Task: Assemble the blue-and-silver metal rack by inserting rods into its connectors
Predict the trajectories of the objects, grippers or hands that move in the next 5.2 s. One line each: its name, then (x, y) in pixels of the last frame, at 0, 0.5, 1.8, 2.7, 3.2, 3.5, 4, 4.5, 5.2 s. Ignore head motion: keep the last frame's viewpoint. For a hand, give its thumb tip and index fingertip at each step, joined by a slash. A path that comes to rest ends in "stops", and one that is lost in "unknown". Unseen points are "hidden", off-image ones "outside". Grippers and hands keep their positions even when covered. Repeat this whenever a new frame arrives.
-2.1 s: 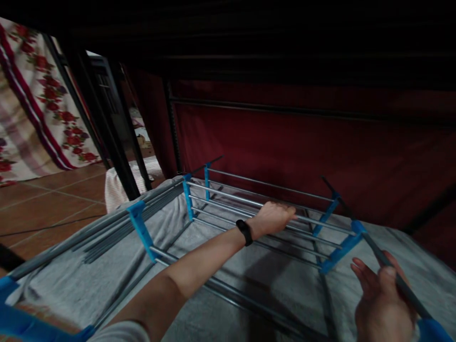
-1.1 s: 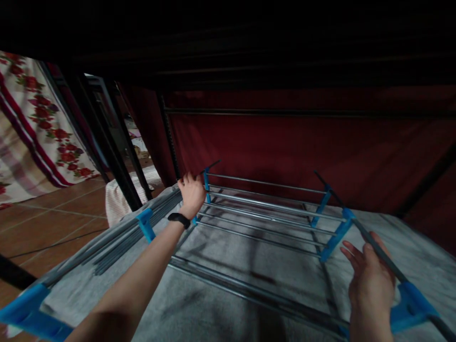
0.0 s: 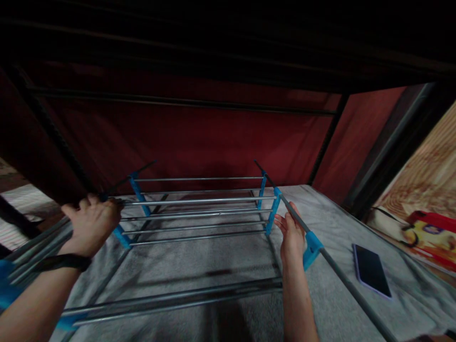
blue-and-silver metal rack: (199, 245) (200, 246) (203, 248) (195, 253) (198, 251) (199, 252) (188, 255) (191, 255) (193, 257)
left hand: (129, 206)/(127, 213) (188, 205)/(186, 203) (115, 258)/(107, 243) (115, 254)/(122, 251) (34, 283)/(63, 284) unknown
right hand: (287, 213)/(290, 205) (289, 213)/(291, 204) (269, 225)/(276, 220) (246, 243)/(242, 242) (271, 235)/(276, 223) (272, 232)/(278, 220) (271, 233)/(279, 220) (267, 239)/(268, 232) (281, 257)/(290, 277)

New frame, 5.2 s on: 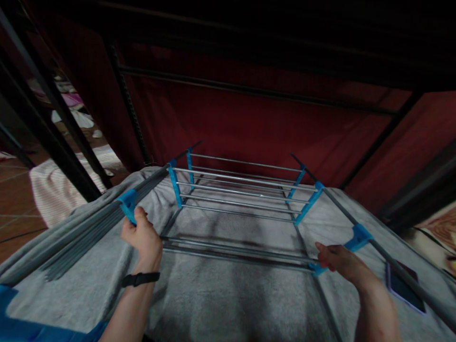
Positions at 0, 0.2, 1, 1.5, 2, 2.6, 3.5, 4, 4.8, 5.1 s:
left hand: (141, 209)/(146, 216) (144, 209)/(148, 214) (147, 208)/(151, 214) (152, 208)/(153, 219) (158, 212)/(157, 217) (156, 214)/(157, 219) (156, 216)/(142, 213) (160, 231)/(138, 221) outside outside
right hand: (314, 243)/(320, 262) (316, 237)/(316, 250) (310, 236)/(306, 239) (269, 241)/(265, 239) (235, 249)/(238, 250) (235, 247)/(239, 251) (218, 279)/(204, 274) (208, 290)/(195, 282) (207, 289)/(197, 279) (207, 287)/(198, 279)

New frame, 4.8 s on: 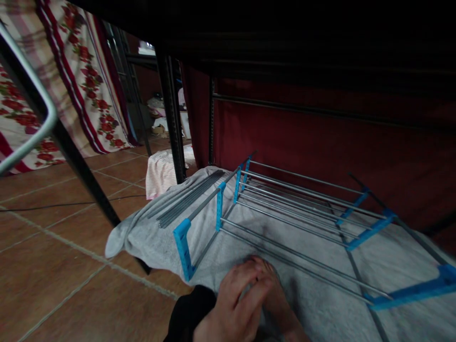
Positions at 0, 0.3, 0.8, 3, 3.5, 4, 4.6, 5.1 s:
silver metal rod: hidden hidden hidden hidden hidden hidden (284, 224) (293, 229)
left hand: (249, 293)/(266, 282) (149, 250)/(143, 245) (170, 218)/(168, 211) unknown
right hand: (254, 275)/(246, 264) (253, 274)/(246, 264) (253, 273)/(246, 265) (263, 269)/(254, 266) (310, 248)/(295, 242) (353, 242)/(336, 231) (350, 238)/(345, 237) (350, 244)/(348, 243)

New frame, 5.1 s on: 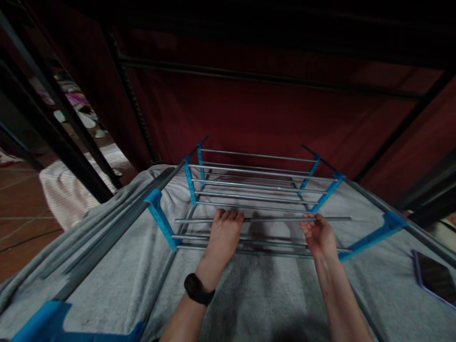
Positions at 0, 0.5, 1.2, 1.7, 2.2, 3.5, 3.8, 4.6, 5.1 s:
silver metal rod: (262, 219) (263, 218) (265, 219) (263, 220) (265, 220) (254, 221) (255, 221) (252, 227) (251, 227)
left hand: (237, 224)/(243, 223) (235, 222)/(239, 221) (235, 222)/(239, 223) (235, 225)/(237, 222) (234, 226)/(237, 225) (232, 223)/(233, 219) (230, 224)/(230, 217) (230, 228)/(229, 223) (229, 228)/(229, 222)
right hand: (315, 217)/(313, 216) (312, 217)/(311, 216) (312, 218)/(311, 217) (311, 218)/(310, 217) (313, 218)/(312, 217) (327, 217)/(326, 217) (338, 216)/(336, 216) (343, 224)/(341, 232) (343, 226)/(340, 235)

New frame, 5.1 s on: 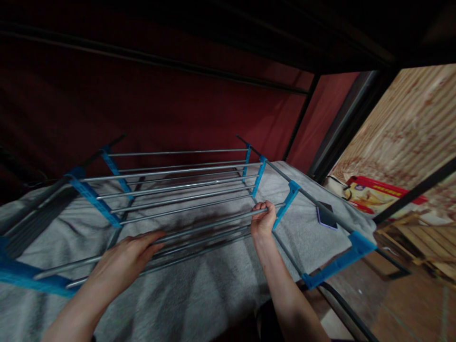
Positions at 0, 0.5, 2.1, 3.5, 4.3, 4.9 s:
silver metal rod: (187, 233) (188, 233) (186, 232) (187, 227) (188, 226) (212, 228)
right hand: (267, 202)/(266, 210) (266, 204)/(266, 212) (270, 201)/(266, 210) (273, 193)/(267, 199) (273, 190)/(268, 198) (267, 204)/(273, 213)

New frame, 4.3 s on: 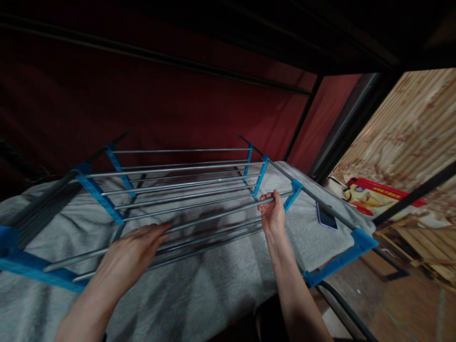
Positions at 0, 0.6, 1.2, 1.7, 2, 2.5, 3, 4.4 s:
silver metal rod: (191, 223) (214, 226) (213, 225) (204, 227) (195, 223) (194, 221) (192, 220) (194, 214)
left hand: (165, 237)/(172, 226) (174, 241)/(173, 239) (177, 240)/(173, 241) (181, 236)/(171, 240) (167, 237)/(159, 234) (159, 241)/(163, 230) (163, 237)/(164, 226) (166, 230)/(167, 220)
right hand: (275, 189)/(270, 197) (269, 203)/(274, 212) (264, 206)/(268, 211) (265, 195)/(271, 209) (258, 190)/(261, 199) (257, 188)/(258, 194) (261, 197)/(255, 205) (293, 201)/(297, 190)

